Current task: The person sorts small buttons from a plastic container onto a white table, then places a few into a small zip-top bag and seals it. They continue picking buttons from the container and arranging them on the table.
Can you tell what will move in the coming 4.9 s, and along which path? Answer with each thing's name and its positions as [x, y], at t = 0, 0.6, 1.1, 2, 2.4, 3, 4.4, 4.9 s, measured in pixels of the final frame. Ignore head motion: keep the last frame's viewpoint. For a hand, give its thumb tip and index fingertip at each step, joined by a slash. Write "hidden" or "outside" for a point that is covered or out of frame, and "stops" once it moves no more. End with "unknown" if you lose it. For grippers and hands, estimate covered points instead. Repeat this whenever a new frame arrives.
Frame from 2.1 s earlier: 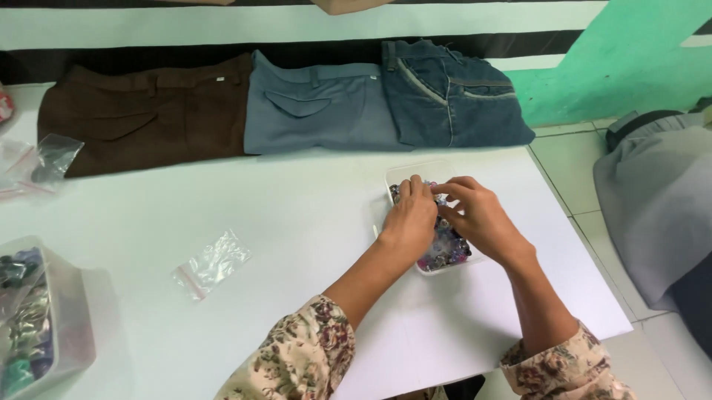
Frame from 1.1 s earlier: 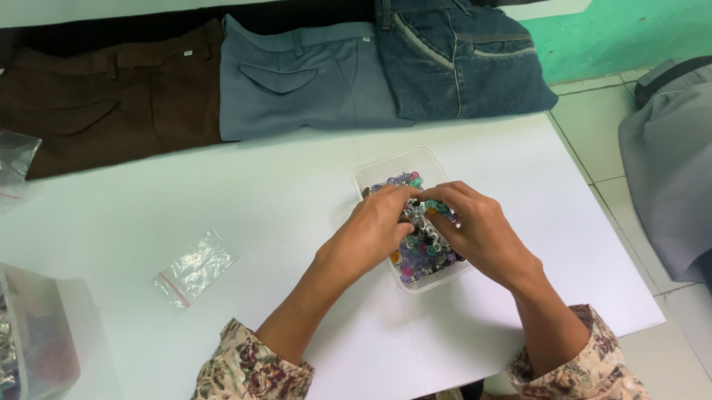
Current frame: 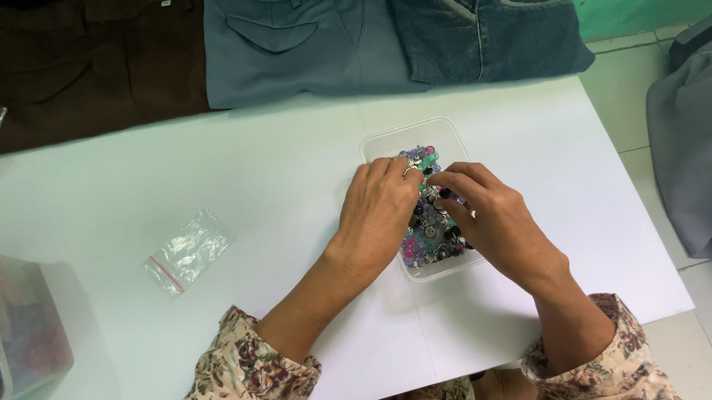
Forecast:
left hand: [399, 196]/[411, 183] [411, 235]/[410, 188] [410, 252]/[425, 218] [389, 207]/[404, 204] [391, 186]/[415, 184] [412, 208]/[416, 210] [412, 211]/[417, 218] [422, 204]/[419, 202]
right hand: [444, 202]/[431, 179] [433, 239]/[418, 191] [454, 238]/[439, 229] [448, 204]/[436, 186] [462, 189]/[450, 173] [451, 202]/[443, 200] [450, 208]/[452, 211] [440, 198]/[441, 194]

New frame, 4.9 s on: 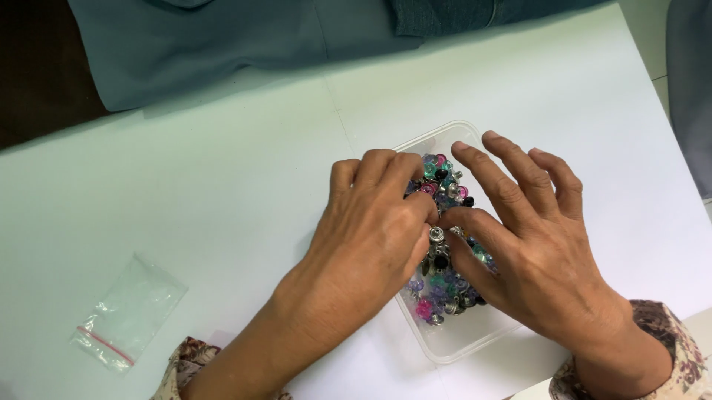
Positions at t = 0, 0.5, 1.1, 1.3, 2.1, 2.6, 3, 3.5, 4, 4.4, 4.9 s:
small silver button: hidden [448, 227] [400, 268] [374, 267] [301, 265] [270, 265] stops
small silver button: hidden [461, 229] [409, 267] [385, 266] [312, 263] [281, 262] stops
left hand: [421, 227]/[418, 226] [441, 230]/[444, 227] [401, 271]/[387, 270] [304, 271]/[309, 271] [301, 211]/[299, 214] [418, 233]/[424, 237] [400, 224]/[410, 238] [405, 224]/[411, 243] [404, 225]/[413, 243] [412, 218]/[416, 240] [401, 219]/[412, 232]
right hand: [446, 222]/[449, 220] [466, 235]/[459, 217] [406, 276]/[405, 259] [338, 291]/[333, 282] [347, 245]/[329, 225] [461, 226]/[463, 241] [440, 226]/[453, 239] [437, 232]/[447, 239] [446, 233]/[452, 235] [448, 238]/[447, 232] [448, 233]/[450, 229]

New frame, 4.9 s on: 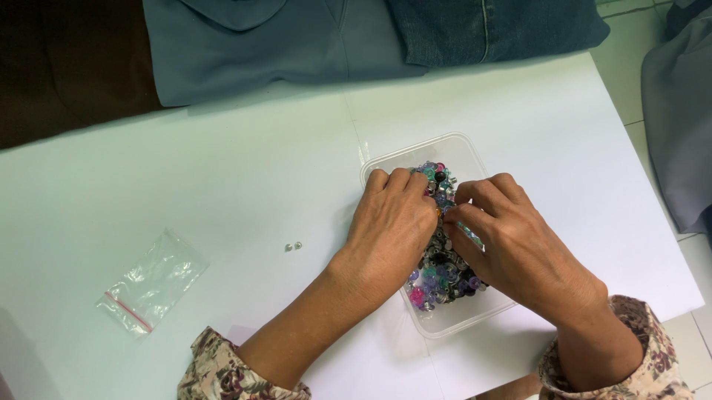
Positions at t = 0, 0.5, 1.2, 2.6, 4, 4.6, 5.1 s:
small silver button: hidden hidden hidden [323, 235] [303, 256] stops
left hand: [406, 217]/[415, 229] [407, 215]/[416, 231] [405, 208]/[415, 224] [273, 253]/[287, 256] [412, 230]/[422, 234] [416, 227]/[418, 239] [417, 226]/[422, 234]
right hand: [448, 225]/[449, 220] [447, 231]/[445, 222] [441, 231]/[440, 222] [328, 249]/[321, 241] [455, 221]/[451, 232] [453, 228]/[459, 237] [455, 224]/[454, 219]

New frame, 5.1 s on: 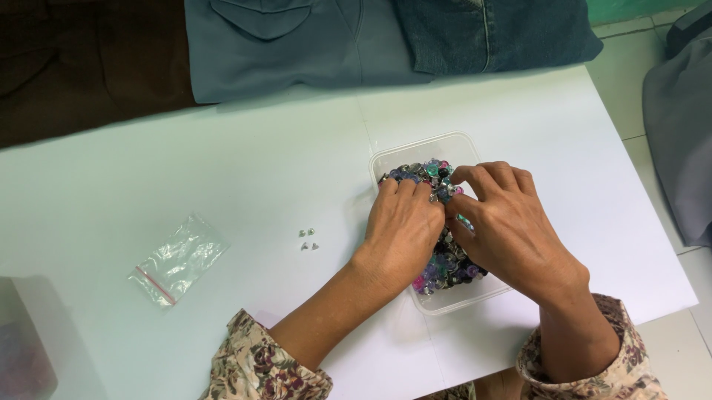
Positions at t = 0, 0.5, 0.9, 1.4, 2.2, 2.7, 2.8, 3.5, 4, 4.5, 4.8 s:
small silver button: hidden hidden [392, 240] [310, 251] [313, 257] stops
left hand: [421, 222]/[426, 229] [422, 219]/[428, 228] [368, 237]/[354, 248] [287, 254]/[290, 267] [368, 232]/[370, 228] [420, 226]/[430, 217] [418, 228]/[429, 216] [425, 231]/[432, 224] [417, 228]/[429, 216] [419, 211]/[412, 224] [378, 220]/[377, 228]
right hand: [457, 218]/[456, 212] [454, 214]/[458, 210] [400, 240]/[396, 240] [320, 262]/[327, 268] [436, 204]/[436, 196] [452, 224]/[458, 232] [450, 222]/[456, 231] [445, 226]/[449, 233] [438, 225]/[442, 226] [436, 222]/[436, 214] [414, 221]/[418, 217]

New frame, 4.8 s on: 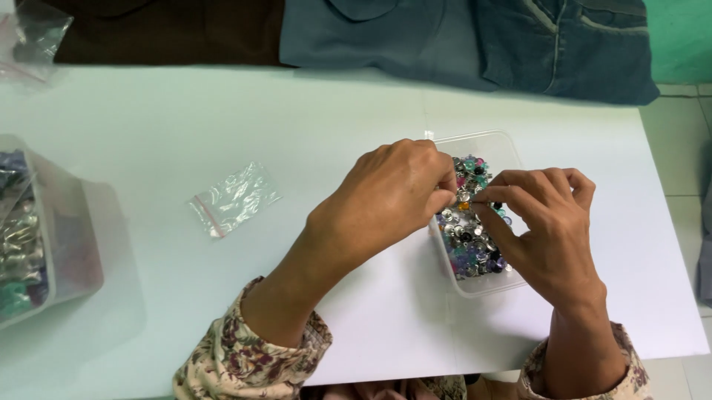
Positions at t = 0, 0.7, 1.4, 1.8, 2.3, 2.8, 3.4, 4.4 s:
small silver button: hidden [353, 265] [359, 247] stops
left hand: [444, 193]/[439, 201] [338, 245]/[337, 241] [336, 237]/[341, 231] [331, 234]/[337, 228] [366, 216]/[374, 211] [469, 209]/[479, 216] [457, 206]/[460, 205] [453, 207]/[459, 203]
right hand: [474, 203]/[479, 199] [355, 273]/[350, 257] [361, 251]/[356, 235] [362, 270]/[358, 256] [455, 279]/[453, 278] [508, 208]/[507, 200] [486, 220]/[486, 215] [481, 218]/[485, 215]

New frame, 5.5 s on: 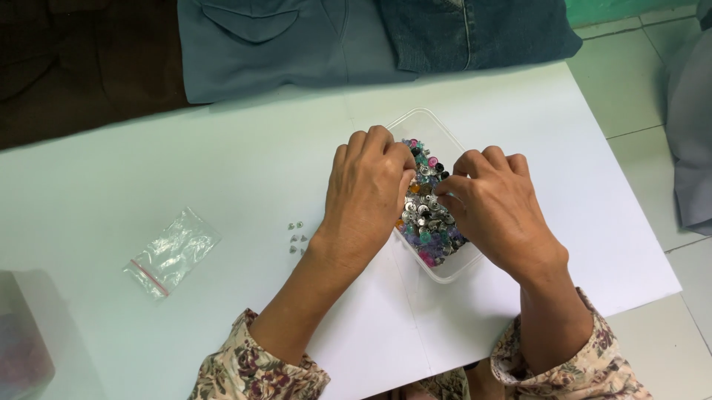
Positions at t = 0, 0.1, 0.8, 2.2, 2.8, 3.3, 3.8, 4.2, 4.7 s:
small silver button: hidden hidden [371, 202] [309, 280] [306, 283] [301, 283] [296, 283] [296, 283] hidden
left hand: [405, 174]/[403, 170] [403, 176]/[403, 173] [356, 209]/[356, 203] [285, 287]/[291, 289] [283, 291]/[289, 290] [288, 307]/[293, 306] [418, 230]/[423, 239] [396, 198]/[391, 190] [397, 199]/[402, 192]
right hand: [451, 206]/[449, 198] [443, 209]/[440, 199] [421, 204]/[428, 196] [306, 283]/[298, 276] [303, 285]/[294, 271] [332, 290]/[310, 292] [464, 203]/[445, 219] [473, 193]/[450, 195] [455, 199]/[442, 198]

